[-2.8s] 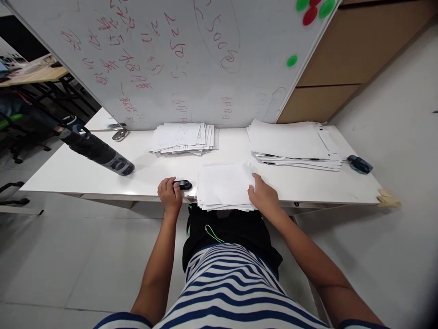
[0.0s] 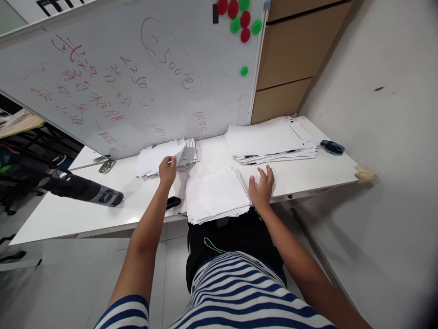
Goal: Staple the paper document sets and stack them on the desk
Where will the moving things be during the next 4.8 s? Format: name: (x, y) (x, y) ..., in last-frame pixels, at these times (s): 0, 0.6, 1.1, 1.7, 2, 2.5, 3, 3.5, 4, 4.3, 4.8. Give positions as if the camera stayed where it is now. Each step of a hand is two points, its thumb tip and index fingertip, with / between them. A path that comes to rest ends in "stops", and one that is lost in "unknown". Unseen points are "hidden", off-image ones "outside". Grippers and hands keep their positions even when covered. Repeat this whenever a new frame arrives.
black stapler: (168, 203) (168, 203) (168, 203) (168, 203) (168, 203) (168, 203) (167, 205) (163, 208) stops
paper set with dark-banded table: (162, 156) (218, 186) (206, 189) (213, 195) (209, 196) (213, 204) (211, 205) (198, 206) (192, 207) stops
left hand: (174, 157)/(176, 160) (176, 192)/(180, 191) (185, 199)/(187, 192) (196, 202)/(196, 196) (195, 203)/(196, 199) (197, 208)/(199, 204) (170, 206)/(164, 202) (170, 210)/(163, 206) (156, 196)/(160, 194) (174, 184)/(172, 185) (179, 186)/(175, 184)
right hand: (252, 177)/(257, 168) (241, 201)/(239, 187) (231, 185)/(228, 179) (230, 196)/(228, 191) (230, 197)/(228, 193) (231, 202)/(228, 197) (227, 202)/(224, 197) (212, 202)/(209, 197) (206, 203)/(203, 197) stops

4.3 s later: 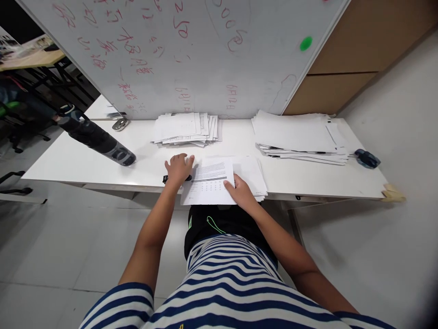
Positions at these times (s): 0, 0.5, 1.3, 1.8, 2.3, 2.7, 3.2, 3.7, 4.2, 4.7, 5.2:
paper set with dark-banded table: (209, 182) (208, 182) (208, 186) (225, 182) (233, 174) stops
left hand: (192, 156)/(188, 157) (195, 160)/(190, 157) (179, 167)/(182, 172) (172, 166)/(174, 176) (171, 166)/(173, 176) (171, 166)/(173, 175) (170, 166)/(174, 174) (170, 166)/(174, 174) (170, 164)/(173, 171) (182, 144)/(180, 147) (197, 129)/(191, 128)
right hand: (225, 181)/(222, 175) (224, 182)/(221, 176) (225, 185)/(222, 187) (244, 182)/(240, 178) (252, 175)/(248, 173) (254, 175)/(259, 167) (254, 172)/(259, 168) (255, 181)/(260, 175) (261, 180)/(266, 173) (272, 167)/(282, 159) (273, 165)/(281, 159)

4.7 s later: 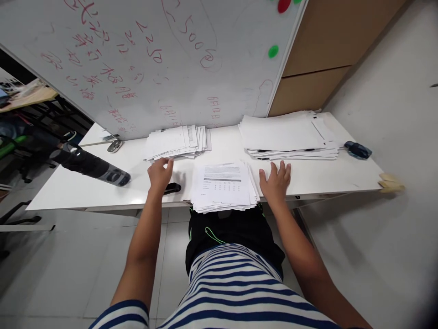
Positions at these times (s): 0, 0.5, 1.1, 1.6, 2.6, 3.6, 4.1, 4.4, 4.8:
paper set with faint printed text: (168, 141) (167, 142) (166, 141) (169, 140) (166, 136) (222, 178) (217, 175) (215, 177) (214, 180)
left hand: (172, 160)/(171, 163) (186, 143)/(181, 142) (178, 139)/(177, 148) (179, 145)/(175, 151) (174, 132)/(169, 135) (192, 182)/(198, 176) (199, 181)/(200, 175) (201, 182)/(201, 177) (199, 183)/(199, 180)
right hand: (262, 171)/(271, 163) (263, 170)/(271, 162) (262, 170)/(271, 163) (262, 171)/(270, 164) (263, 170)/(270, 164) (243, 176)/(248, 164) (238, 176)/(240, 168) (239, 180)/(238, 176) (238, 185)/(237, 183)

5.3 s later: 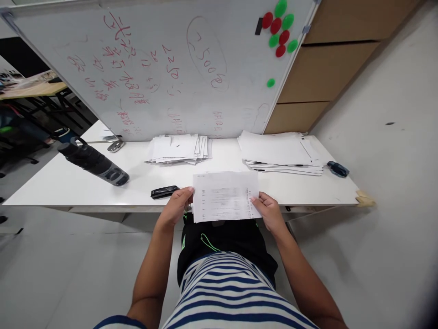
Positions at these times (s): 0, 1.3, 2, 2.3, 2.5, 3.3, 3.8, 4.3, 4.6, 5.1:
black stapler: (164, 192) (170, 195) (168, 194) (170, 197) (170, 195) (171, 195) stops
paper set with faint printed text: (225, 196) (207, 201) (201, 201) (196, 203) (196, 202) (197, 200) (210, 199) (210, 200) (221, 194) (224, 194)
left hand: (194, 188)/(198, 196) (176, 199)/(173, 193) (176, 199)/(173, 191) (176, 189)/(174, 188) (175, 174)/(176, 178) (162, 182)/(168, 182) (165, 188)/(168, 196) stops
right hand: (252, 198)/(248, 194) (225, 200)/(223, 197) (219, 203)/(217, 194) (214, 205)/(211, 197) (213, 206)/(211, 197) (214, 200)/(213, 206) (232, 197)/(228, 195) (232, 199)/(227, 194) (242, 194)/(238, 191) (244, 194)/(239, 192)

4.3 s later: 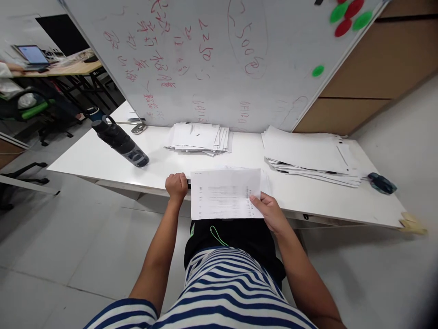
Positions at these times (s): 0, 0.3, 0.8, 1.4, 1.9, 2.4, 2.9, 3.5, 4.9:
paper set with faint printed text: (227, 194) (239, 189) stops
paper set with tables and oval stamp: (194, 135) (194, 135) (194, 135) (194, 135) (196, 133) (194, 130) (193, 131) (192, 133) (247, 183)
left hand: (181, 175)/(183, 183) (181, 174)/(183, 182) (181, 174)/(184, 182) (183, 174)/(185, 180) (207, 147)/(201, 142) (197, 130)/(195, 135) (196, 135)/(195, 139) (203, 135)/(200, 138) (225, 185)/(226, 180)
right hand: (252, 196)/(245, 191) (264, 194)/(257, 189) (265, 194)/(258, 190) (275, 186)/(284, 177) (278, 185)/(284, 178) (279, 184)/(282, 178) (278, 184)/(282, 178) (278, 184)/(281, 178) (273, 189)/(269, 183)

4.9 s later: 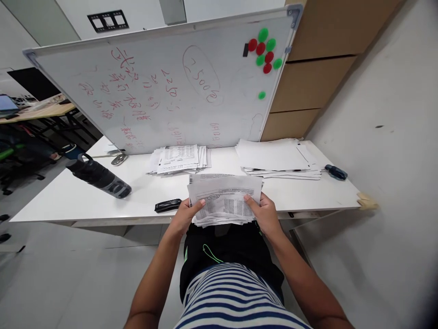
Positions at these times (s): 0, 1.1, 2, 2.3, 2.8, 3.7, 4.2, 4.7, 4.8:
black stapler: (168, 205) (168, 205) (168, 205) (172, 203) (172, 205) (176, 206) stops
paper set with tables and oval stamp: (224, 195) (224, 193) (222, 206) (218, 210) (203, 210) (198, 212) (197, 215) (210, 210) (216, 206)
left hand: (205, 201)/(207, 195) (210, 197)/(210, 194) (189, 200)/(187, 192) (177, 205)/(172, 194) (177, 208)/(175, 202) (180, 186)/(179, 186) (181, 188)/(180, 185) (170, 199)/(173, 207) (170, 198)/(172, 207)
right hand: (247, 196)/(244, 191) (236, 195)/(237, 190) (237, 207)/(237, 202) (233, 210)/(232, 205) (217, 210)/(217, 202) (217, 210)/(215, 207) (216, 213)/(215, 210) (227, 204)/(226, 204) (236, 202)/(234, 201)

